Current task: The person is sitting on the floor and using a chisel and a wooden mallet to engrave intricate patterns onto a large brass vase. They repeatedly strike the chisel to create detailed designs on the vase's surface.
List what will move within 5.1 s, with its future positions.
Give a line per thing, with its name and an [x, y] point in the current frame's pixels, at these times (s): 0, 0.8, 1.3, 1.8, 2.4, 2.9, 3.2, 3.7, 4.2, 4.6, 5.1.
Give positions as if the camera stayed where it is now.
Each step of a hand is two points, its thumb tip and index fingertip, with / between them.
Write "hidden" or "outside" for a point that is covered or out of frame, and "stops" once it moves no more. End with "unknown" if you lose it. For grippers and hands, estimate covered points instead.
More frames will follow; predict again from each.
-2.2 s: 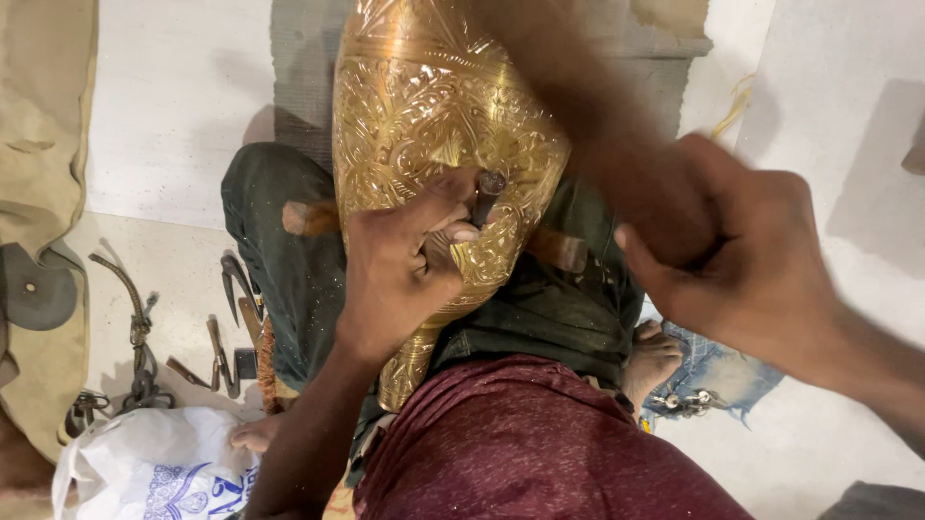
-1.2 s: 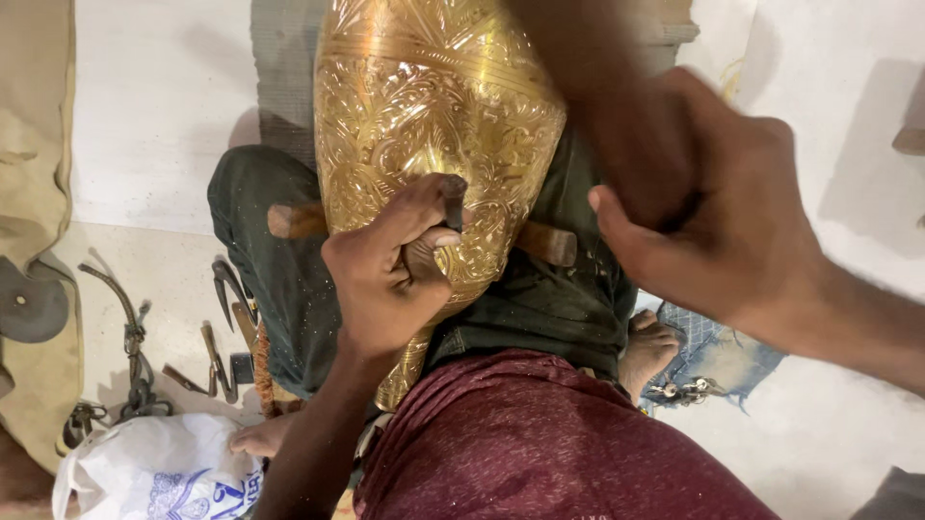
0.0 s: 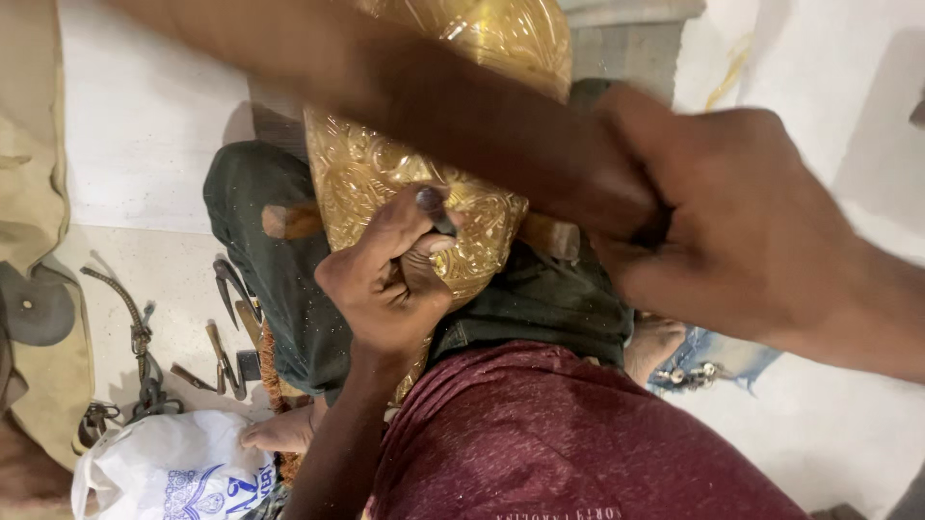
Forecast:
long wooden mallet stick: [390, 79] [327, 131] [327, 198] [328, 226] [322, 237] [307, 285] [304, 329] [305, 289] [708, 147] [632, 206] [339, 293]
small dark metal chisel: [437, 212] [426, 241] hidden hidden hidden hidden hidden hidden [380, 227] [458, 254] [477, 218]
left hand: [429, 253]/[430, 203] [419, 252]/[409, 214] [395, 269]/[404, 261] [415, 283]/[411, 279] [417, 270]/[407, 271] [428, 271]/[419, 266] [434, 270]/[423, 261] [431, 267]/[419, 256] [406, 234]/[383, 211] [488, 267]/[466, 224] [427, 262]/[415, 244]
right hand: [622, 222]/[612, 169] [584, 262]/[591, 211] [574, 284]/[550, 195] [581, 303]/[569, 212] [590, 270]/[572, 197] [557, 280]/[565, 242] [537, 312]/[521, 255] [604, 304]/[573, 255] [599, 267]/[621, 249] [558, 314]/[584, 282] [609, 332]/[607, 281]

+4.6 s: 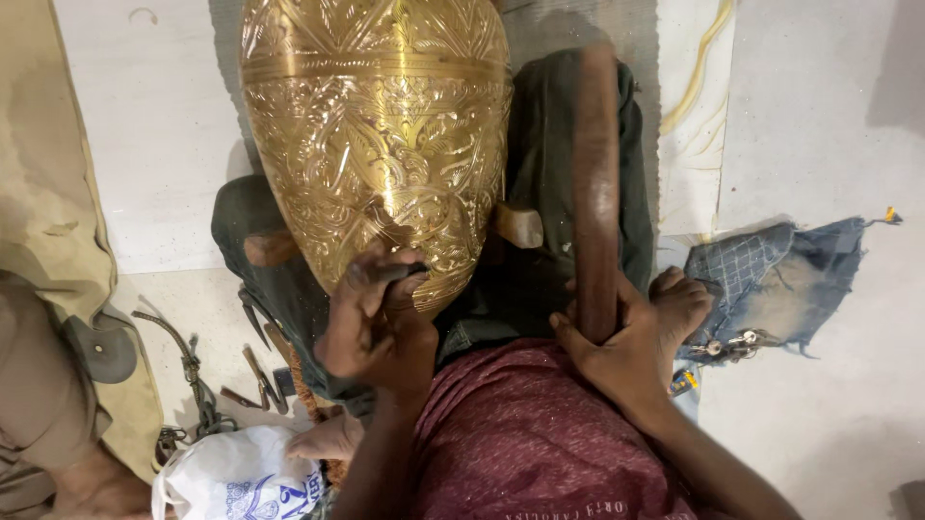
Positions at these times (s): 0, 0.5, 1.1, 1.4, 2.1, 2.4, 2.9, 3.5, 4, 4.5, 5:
long wooden mallet stick: [597, 188] [258, 333] [635, 125] [589, 178] [561, 70] [442, 154] [385, 95] [467, 95] [425, 95] [442, 62] [560, 72]
small dark metal chisel: [393, 272] [405, 234] [419, 187] [455, 142] [446, 164] [443, 170] [438, 179] [440, 163] [442, 166] [451, 162] [462, 157]
left hand: [438, 278]/[382, 245] [398, 275]/[377, 262] [405, 181]/[425, 124] [417, 177]/[460, 121] [407, 195]/[437, 137] [396, 213]/[418, 150] [400, 212]/[415, 148] [394, 199]/[431, 135] [401, 192]/[435, 132] [403, 207]/[447, 142] [407, 211]/[459, 136]
right hand: [536, 310]/[558, 274] [550, 333]/[535, 282] [551, 275]/[573, 254] [558, 289]/[579, 254] [634, 237]/[643, 195] [651, 253]/[644, 188] [615, 212]/[603, 154] [615, 213]/[600, 163] [605, 215]/[592, 165] [600, 200]/[594, 157] [603, 204]/[603, 163]

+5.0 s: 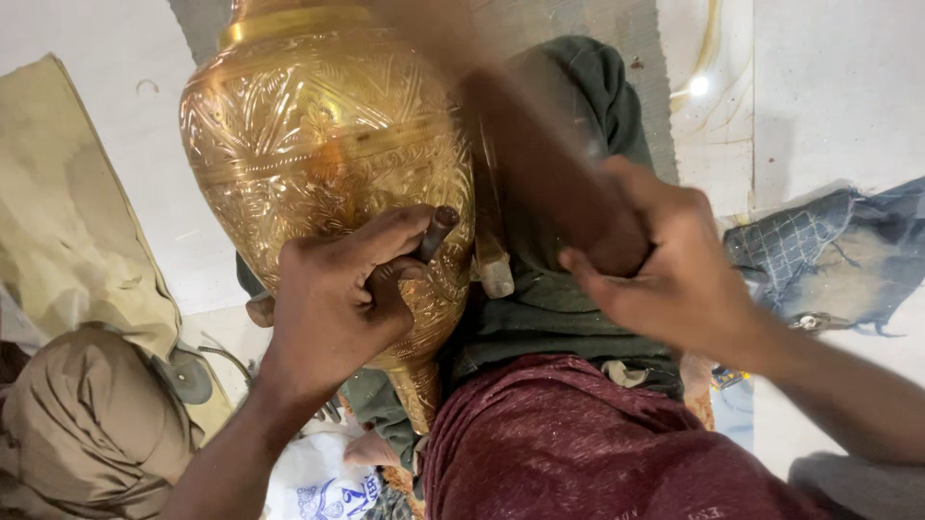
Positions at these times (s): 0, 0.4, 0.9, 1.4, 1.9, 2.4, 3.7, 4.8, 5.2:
long wooden mallet stick: [520, 130] [450, 156] [607, 170] [647, 149] [560, 198] [524, 195] [703, 212] [561, 201] [667, 271]
small dark metal chisel: [434, 235] [439, 234] [446, 236] [454, 241] [459, 248] [461, 255] [454, 264] [453, 276] [452, 277]
left hand: [391, 292]/[425, 221] [395, 290]/[429, 219] [403, 259]/[449, 225] [403, 263]/[456, 225] [401, 268]/[475, 229] [419, 252]/[479, 232] [422, 254]/[475, 249] [414, 273]/[471, 265] [415, 269]/[465, 264]
right hand: [584, 253]/[575, 217] [595, 276]/[587, 245] [569, 278]/[572, 245] [566, 310]/[564, 264] [568, 324]/[582, 293] [558, 328]/[571, 291] [543, 315]/[564, 303] [526, 310]/[540, 299] [520, 307]/[535, 301]

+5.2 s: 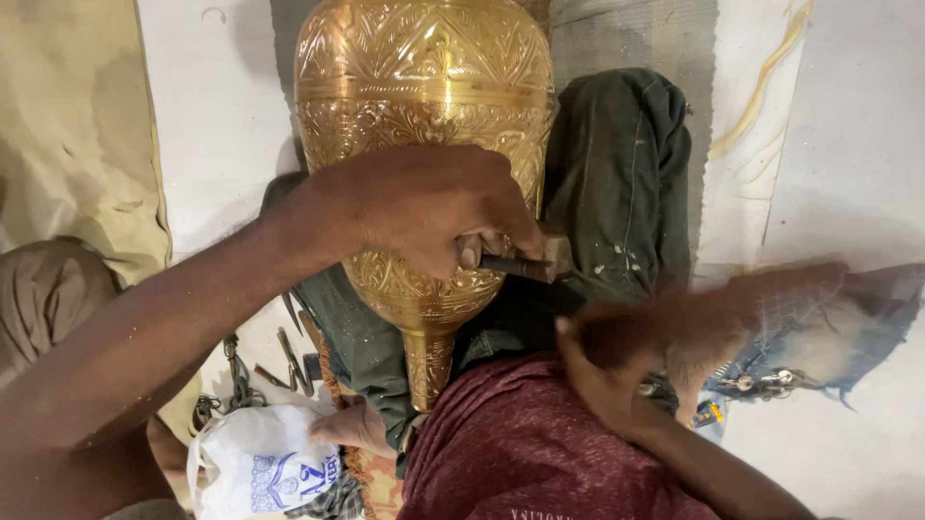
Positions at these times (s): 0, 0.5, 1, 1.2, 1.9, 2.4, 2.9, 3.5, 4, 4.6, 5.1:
long wooden mallet stick: [715, 306] [578, 275] [639, 165] [640, 158] [626, 179] [663, 186] [716, 191] [679, 208] [665, 171] [641, 170] [717, 177]
small dark metal chisel: [515, 267] [499, 271] [246, 223] [269, 261] [371, 67] [614, 94] [610, 137] [606, 144] [600, 137] [594, 134] [596, 128]
left hand: [476, 251]/[532, 256] [468, 255]/[539, 259] [253, 228]/[226, 190] [283, 257]/[260, 240] [404, 106]/[381, 5] [554, 111]/[611, 91] [553, 130]/[628, 129] [549, 129]/[617, 144] [538, 135]/[610, 124] [530, 132]/[604, 116] [545, 136]/[612, 113]
right hand: [555, 317]/[573, 314] [565, 306]/[591, 294] [589, 276]/[593, 274] [589, 259]/[594, 264] [573, 260]/[577, 250] [584, 278]/[597, 262] [596, 276]/[619, 263] [578, 273]/[598, 258] [581, 282]/[601, 260] [586, 285]/[608, 261] [597, 280]/[622, 260]

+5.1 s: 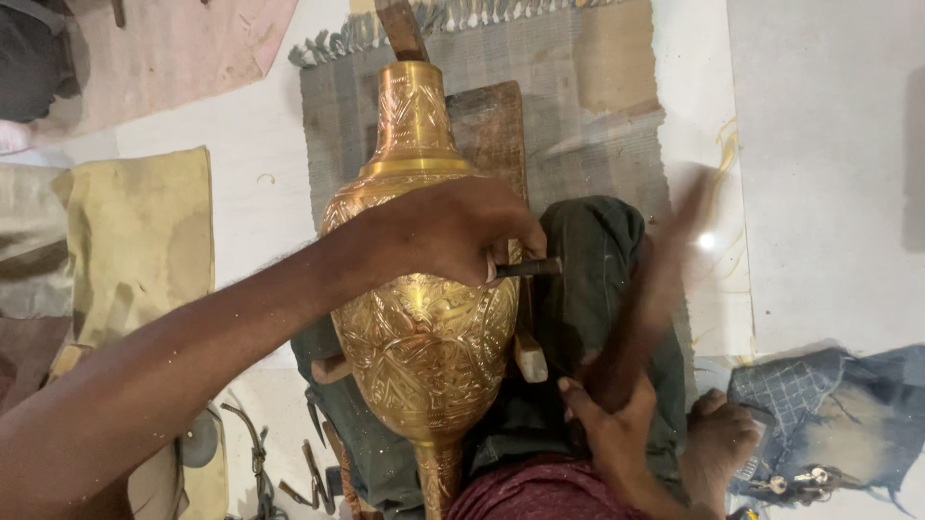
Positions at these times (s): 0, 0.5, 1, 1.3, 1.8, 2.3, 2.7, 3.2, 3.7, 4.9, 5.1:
long wooden mallet stick: [650, 289] [657, 293] [595, 280] [702, 274] [573, 240] [617, 185] [568, 183] [634, 120] [656, 91] [540, 188] [607, 50]
small dark metal chisel: [526, 269] [522, 262] [517, 259] [513, 250] [500, 238] [488, 229] [480, 226] [468, 220] [453, 218] [448, 210] [446, 206]
left hand: [489, 277]/[537, 257] [490, 272]/[531, 249] [488, 264]/[527, 243] [479, 257]/[522, 244] [459, 255]/[505, 229] [453, 248]/[499, 208] [446, 244]/[486, 204] [445, 249]/[477, 199] [417, 249]/[453, 195] [427, 253]/[448, 199] [422, 258]/[444, 198]
right hand: [565, 384]/[584, 364] [561, 392]/[574, 367] [568, 382]/[585, 355] [581, 370]/[598, 347] [593, 352]/[599, 321] [596, 316]/[609, 288] [590, 308]/[602, 280] [579, 300]/[595, 277] [573, 267]/[589, 234] [580, 267]/[573, 212] [581, 252]/[592, 239]

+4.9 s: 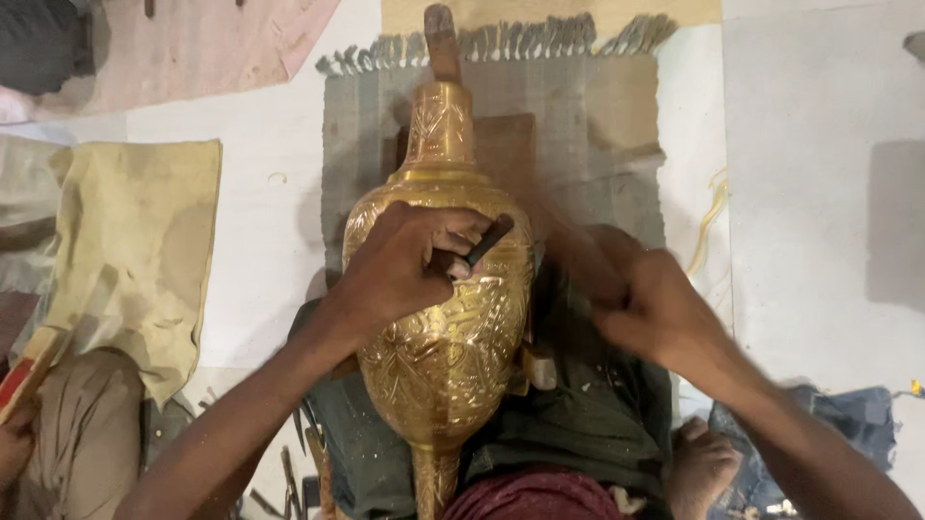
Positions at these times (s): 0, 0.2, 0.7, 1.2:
long wooden mallet stick: [564, 231] [638, 126] [665, 110] [596, 89]
left hand: [463, 279]/[487, 234] [459, 284]/[483, 233] [449, 282]/[476, 220] [446, 281]/[470, 216]
right hand: [594, 305]/[591, 256] [599, 291]/[609, 281] [603, 270]/[621, 258] [591, 267]/[604, 258]

